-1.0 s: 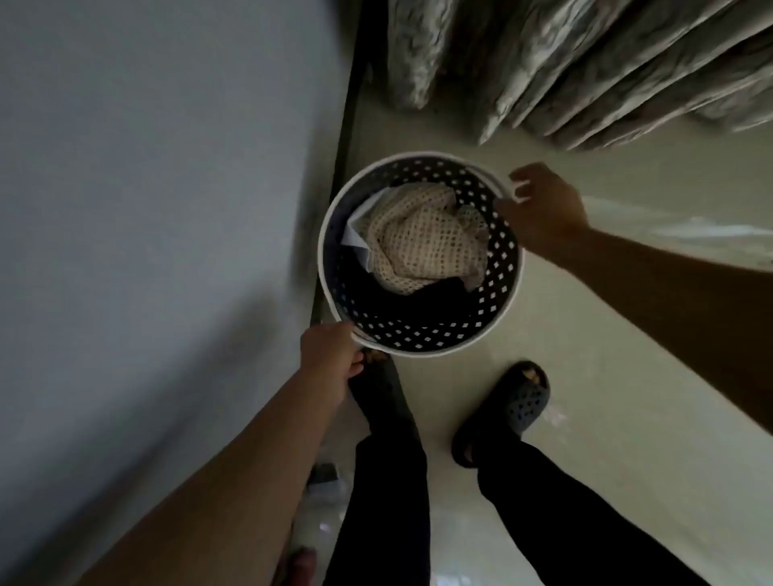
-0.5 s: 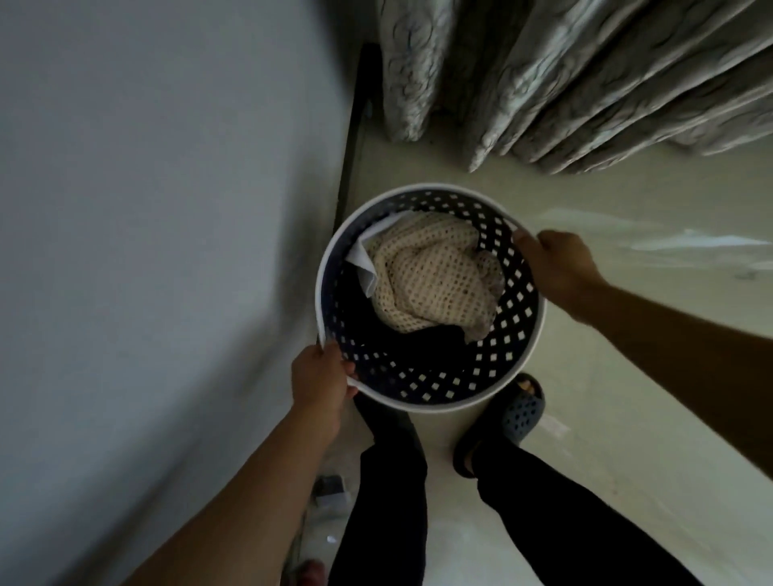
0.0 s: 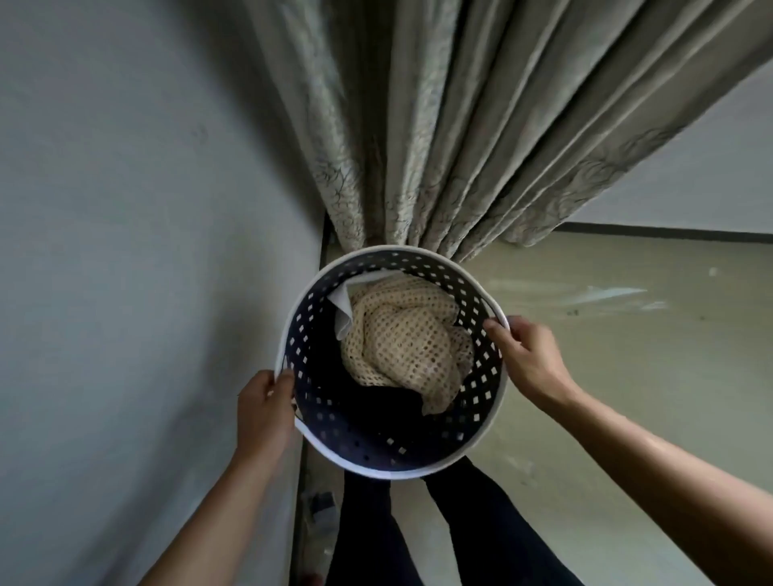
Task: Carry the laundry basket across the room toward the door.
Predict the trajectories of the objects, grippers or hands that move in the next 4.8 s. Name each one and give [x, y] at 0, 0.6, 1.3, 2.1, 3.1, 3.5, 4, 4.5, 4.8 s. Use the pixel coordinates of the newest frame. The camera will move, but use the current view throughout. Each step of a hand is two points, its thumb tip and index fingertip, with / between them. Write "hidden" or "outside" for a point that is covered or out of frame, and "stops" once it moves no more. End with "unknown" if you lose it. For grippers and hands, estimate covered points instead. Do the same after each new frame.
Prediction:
round perforated laundry basket with clothes: [394, 361] [617, 523] outside outside outside outside hidden hidden hidden
left hand: [288, 370]/[290, 392] [350, 299]/[383, 336] outside outside outside outside unknown
right hand: [486, 321]/[486, 345] outside outside outside outside outside unknown

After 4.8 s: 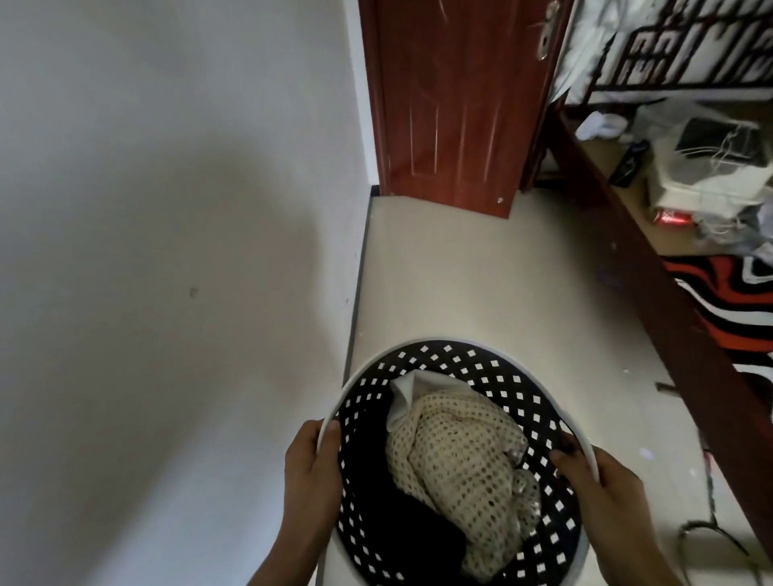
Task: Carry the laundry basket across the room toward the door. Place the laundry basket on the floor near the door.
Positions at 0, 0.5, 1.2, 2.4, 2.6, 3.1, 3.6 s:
round perforated laundry basket with clothes: [457, 474] [432, 251] [434, 135] [406, 88] [405, 103] [396, 162] [389, 192]
left hand: [332, 419]/[347, 439] [351, 228]/[361, 243] [385, 119]/[388, 129] [375, 91]/[379, 96] [380, 110]/[385, 114] [386, 172]/[388, 173] [380, 205]/[381, 203]
right hand: [549, 452]/[548, 453] [492, 236]/[490, 238] [476, 129]/[474, 133] [426, 80]/[430, 86] [416, 93]/[420, 99] [403, 154]/[406, 155] [400, 184]/[400, 186]

